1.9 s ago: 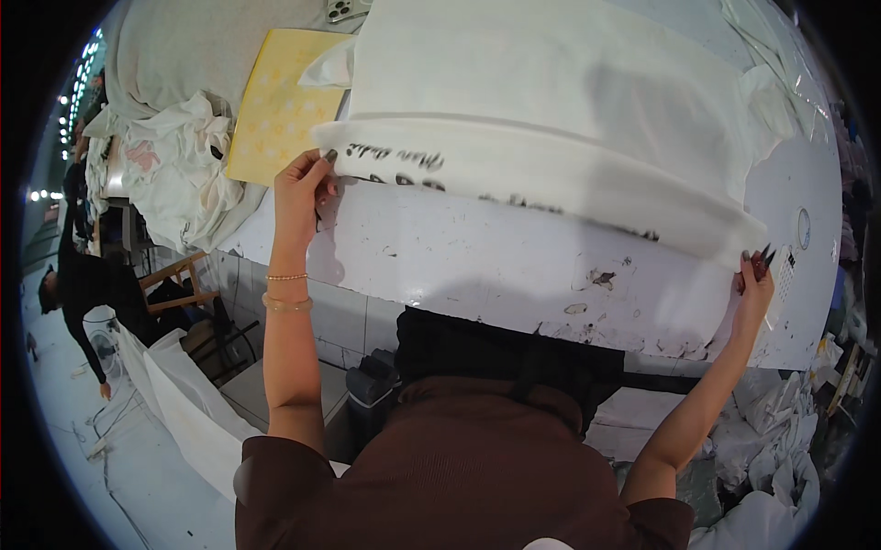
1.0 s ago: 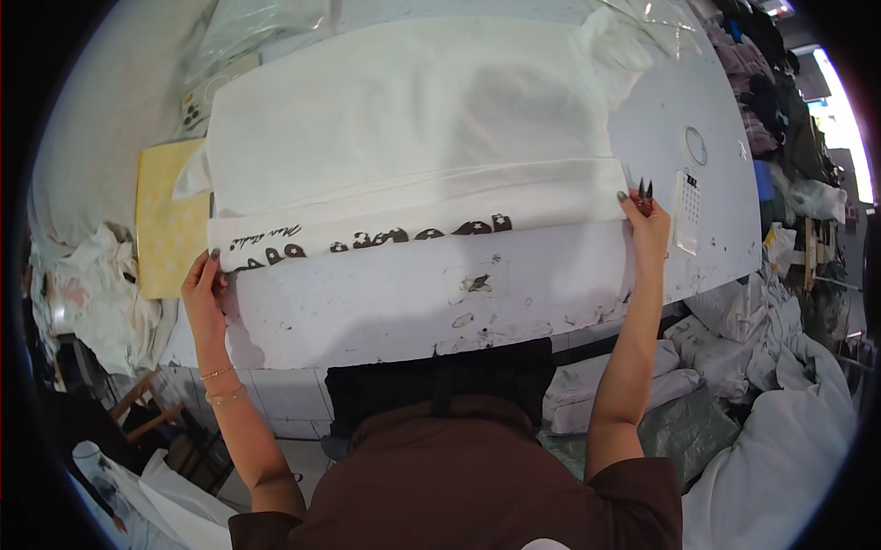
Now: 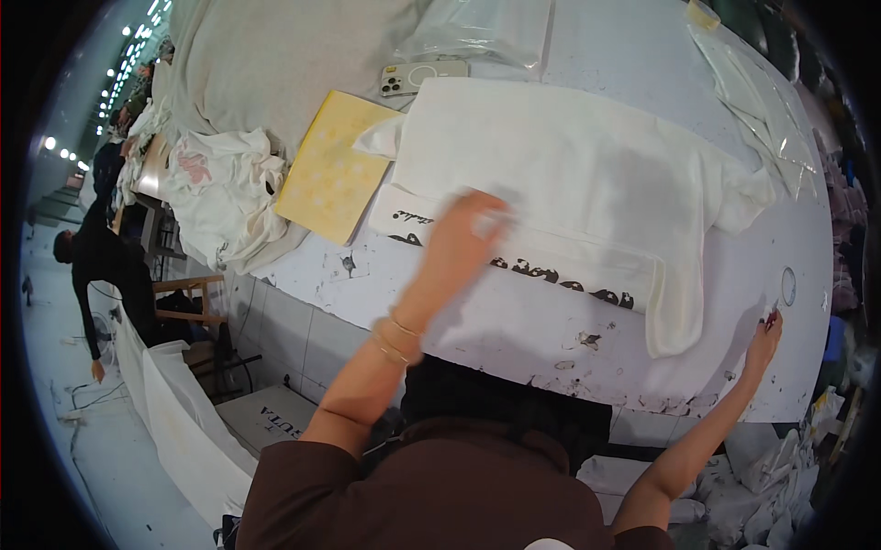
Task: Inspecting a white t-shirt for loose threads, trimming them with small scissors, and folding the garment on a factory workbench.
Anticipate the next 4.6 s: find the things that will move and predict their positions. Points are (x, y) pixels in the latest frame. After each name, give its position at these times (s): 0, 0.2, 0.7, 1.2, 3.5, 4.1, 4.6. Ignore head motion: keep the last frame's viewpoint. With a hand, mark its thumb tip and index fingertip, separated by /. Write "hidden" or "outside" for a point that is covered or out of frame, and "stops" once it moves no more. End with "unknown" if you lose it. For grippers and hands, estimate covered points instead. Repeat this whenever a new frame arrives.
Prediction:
white printed t-shirt: (557, 192) (547, 187) (573, 185) (551, 276) (745, 246) (588, 217) (593, 236)
small red thread scissors: (769, 322) (764, 303) stops
left hand: (498, 228)/(497, 212) (393, 166)/(379, 155) (403, 90)/(394, 94) (342, 209)/(344, 198) unknown
right hand: (759, 316)/(770, 301) (745, 265)/(754, 262) (727, 181)/(725, 182) (750, 321)/(749, 324) outside (611, 327)/(612, 306) (706, 407)/(709, 405)

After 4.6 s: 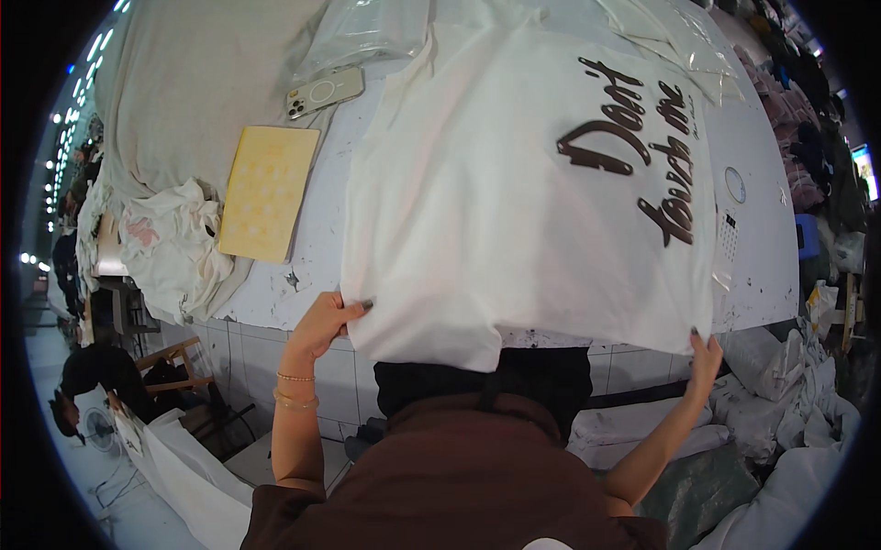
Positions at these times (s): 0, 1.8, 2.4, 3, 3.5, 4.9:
white printed t-shirt: (523, 192) (544, 170) (507, 189) (504, 195) (491, 192) (504, 211)
left hand: (363, 303)/(370, 303) (332, 190)/(338, 204) (308, 260)/(307, 267) (295, 250)/(295, 256) (320, 150)/(310, 159) (301, 304)/(296, 304)
right hand: (693, 334)/(696, 332) (717, 253)/(715, 255) (704, 267)/(711, 262) (705, 286)/(700, 281) (698, 263)/(698, 262) (708, 274)/(705, 273)

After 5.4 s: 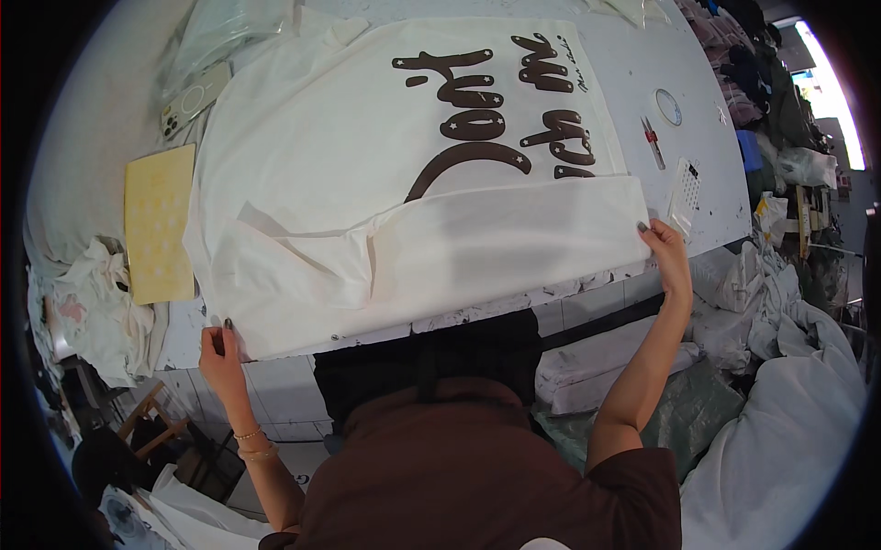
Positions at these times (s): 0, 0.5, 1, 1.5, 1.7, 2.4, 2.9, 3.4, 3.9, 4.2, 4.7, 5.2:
white printed t-shirt: (406, 179) (400, 179) (413, 178) (407, 145) (410, 142) (380, 155) (407, 141) (380, 149) (370, 158) (366, 158) (376, 144) (404, 145)
left hand: (225, 329)/(223, 335) (214, 321)/(202, 305) (227, 140)/(199, 138) (214, 101)/(212, 98) (182, 232)/(186, 236) (210, 291)/(210, 285) (218, 290)/(214, 298) (219, 297)/(205, 285) (256, 186)/(248, 191) (241, 231)/(239, 193) (243, 224)/(237, 185) (336, 9)/(335, 6)
right hand: (642, 229)/(636, 227) (634, 181)/(633, 180) (595, 104)/(599, 105) (617, 84)/(623, 78) (632, 168)/(664, 137) (660, 211)/(662, 212) (632, 198)/(637, 196) (622, 176)/(632, 162) (369, 189)/(377, 172) (388, 185)/(369, 168) (358, 282)/(324, 238) (559, 15)/(545, 2)

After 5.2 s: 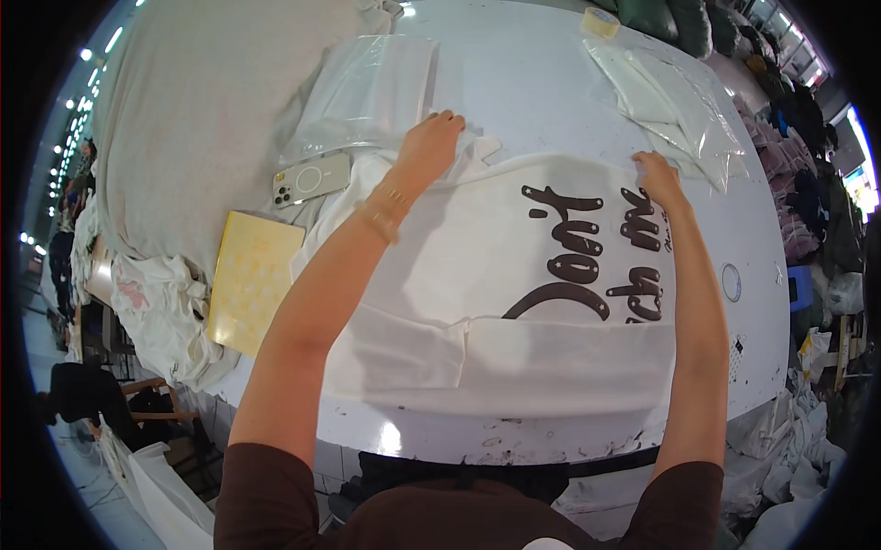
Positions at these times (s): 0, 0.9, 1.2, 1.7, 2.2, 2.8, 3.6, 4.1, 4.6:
white printed t-shirt: (489, 282) (502, 326) (506, 331) (512, 330) (512, 330) (486, 314) (473, 323) (485, 319) (489, 315)
left hand: (454, 137)/(452, 132) (310, 318)/(315, 314) (304, 329)/(323, 321) (515, 363)/(537, 313) (508, 365)/(537, 317) (315, 221)/(329, 207) (332, 327)/(358, 320) (363, 317)/(361, 316) (358, 292)/(355, 285)
right hand: (648, 173)/(637, 157) (675, 325)/(669, 312) (684, 329)/(676, 310) (690, 323)/(698, 315) (649, 260)/(673, 243) (637, 285)/(646, 258) (519, 349)/(512, 330) (489, 255)/(493, 240) (482, 259)/(485, 234)

